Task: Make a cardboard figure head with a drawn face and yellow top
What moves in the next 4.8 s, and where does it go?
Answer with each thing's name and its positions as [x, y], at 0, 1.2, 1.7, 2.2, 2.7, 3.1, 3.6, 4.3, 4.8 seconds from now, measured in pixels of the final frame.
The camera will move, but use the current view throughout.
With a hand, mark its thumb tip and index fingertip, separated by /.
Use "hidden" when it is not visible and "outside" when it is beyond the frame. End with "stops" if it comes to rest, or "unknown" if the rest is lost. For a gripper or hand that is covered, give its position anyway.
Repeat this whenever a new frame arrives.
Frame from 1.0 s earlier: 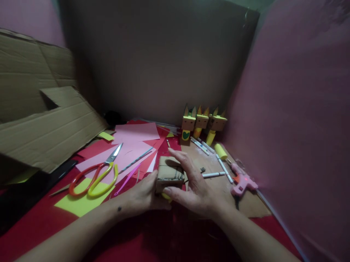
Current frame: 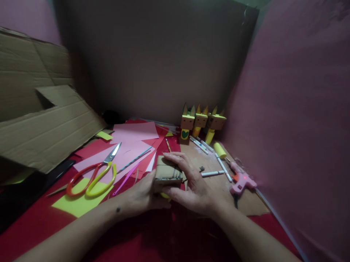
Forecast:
small cardboard box head: [168, 173] [170, 175] [170, 175] [170, 175] [170, 175] [170, 174] [178, 151] [193, 147] [195, 146]
short yellow paper tube: [165, 195] [164, 195] [163, 194] [164, 194] [164, 195] [164, 197] [166, 186] [167, 186] [163, 176]
left hand: [173, 204]/[177, 190] [166, 209]/[176, 187] [164, 205]/[174, 188] unknown
right hand: [164, 190]/[163, 157] [192, 124]/[193, 127] [192, 125]/[193, 127] [192, 125]/[193, 127] [190, 125]/[191, 128] [189, 138]/[187, 131] [175, 163]/[177, 134] [194, 152]/[195, 136] [188, 171]/[179, 160]

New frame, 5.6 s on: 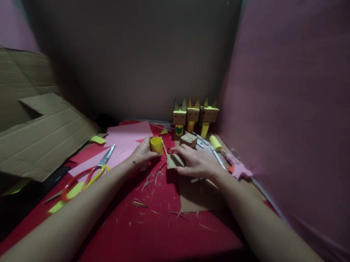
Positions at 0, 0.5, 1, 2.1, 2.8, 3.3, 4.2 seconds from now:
small cardboard rectangle: [174, 161] [175, 172] [164, 162] [164, 167] [169, 155] [166, 156] [101, 160]
left hand: [162, 153]/[157, 141] [166, 166]/[166, 165] [162, 164]/[159, 160] [156, 155]/[156, 162] [148, 145]/[147, 148] [169, 176]/[167, 172] [56, 159]/[71, 148]
right hand: [177, 168]/[170, 153] [170, 156]/[165, 163] [167, 170]/[164, 166] [168, 160]/[157, 172] [173, 153]/[162, 162] [165, 158]/[165, 152] [159, 174]/[159, 170]

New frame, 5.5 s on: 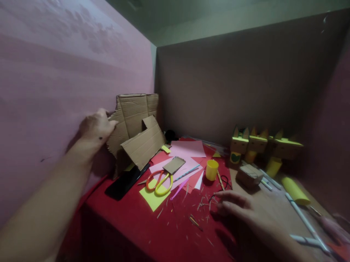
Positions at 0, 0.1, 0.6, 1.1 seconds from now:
left hand: [117, 123]/[108, 116] [119, 123]/[112, 123] [118, 122]/[108, 122] [116, 117]/[109, 107]

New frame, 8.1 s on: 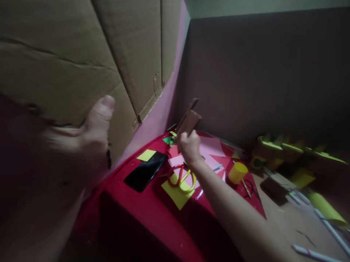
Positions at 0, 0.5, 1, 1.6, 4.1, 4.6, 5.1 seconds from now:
short yellow paper tube: [237, 173] [237, 173] [237, 173] [241, 172] [256, 160] stops
large torn cardboard sheet: hidden [159, 101] [207, 116] stops
L-shaped cardboard sheet: [189, 122] [225, 138] [311, 177] [336, 172] [247, 166] [244, 164] [241, 164]

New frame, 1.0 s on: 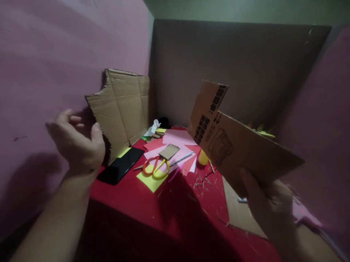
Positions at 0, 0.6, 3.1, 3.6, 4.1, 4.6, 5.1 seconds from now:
short yellow paper tube: [203, 158] [205, 155] [217, 144] stops
L-shaped cardboard sheet: [232, 144] [251, 140] [202, 146] [201, 145] [199, 146] [200, 145] [192, 148]
left hand: [98, 128]/[72, 112] [203, 159]/[201, 144] [174, 134]/[178, 130] unknown
right hand: [240, 168]/[239, 176] [256, 168]/[250, 172] [224, 180]/[214, 171] [227, 179]/[216, 170] [225, 181]/[214, 172] [225, 188]/[216, 174] [223, 192]/[216, 183]

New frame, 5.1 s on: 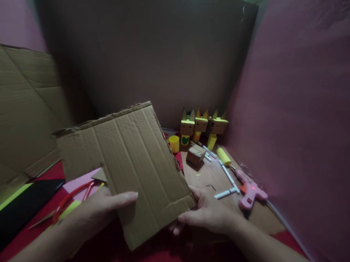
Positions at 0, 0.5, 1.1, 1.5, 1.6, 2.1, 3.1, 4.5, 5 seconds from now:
L-shaped cardboard sheet: [133, 166] [137, 174] [134, 169] [132, 169] [134, 168] [135, 164] [188, 123] [141, 226] [142, 226]
small yellow paper rectangle: [15, 196] [15, 196] [15, 196] [15, 196] [15, 196] [15, 196] [15, 196] [15, 196] [8, 201]
left hand: [136, 195]/[144, 184] [140, 199]/[151, 172] [143, 195]/[150, 171] [142, 192]/[148, 168] [142, 192]/[148, 167] [143, 194]/[149, 168] [65, 159]/[67, 158] unknown
right hand: [177, 224]/[172, 204] [178, 236]/[170, 214] [174, 220]/[170, 208] [175, 227]/[169, 201] [175, 225]/[170, 198] [174, 221]/[170, 200] [193, 183]/[189, 158] [176, 228]/[169, 199] [176, 227]/[170, 198]

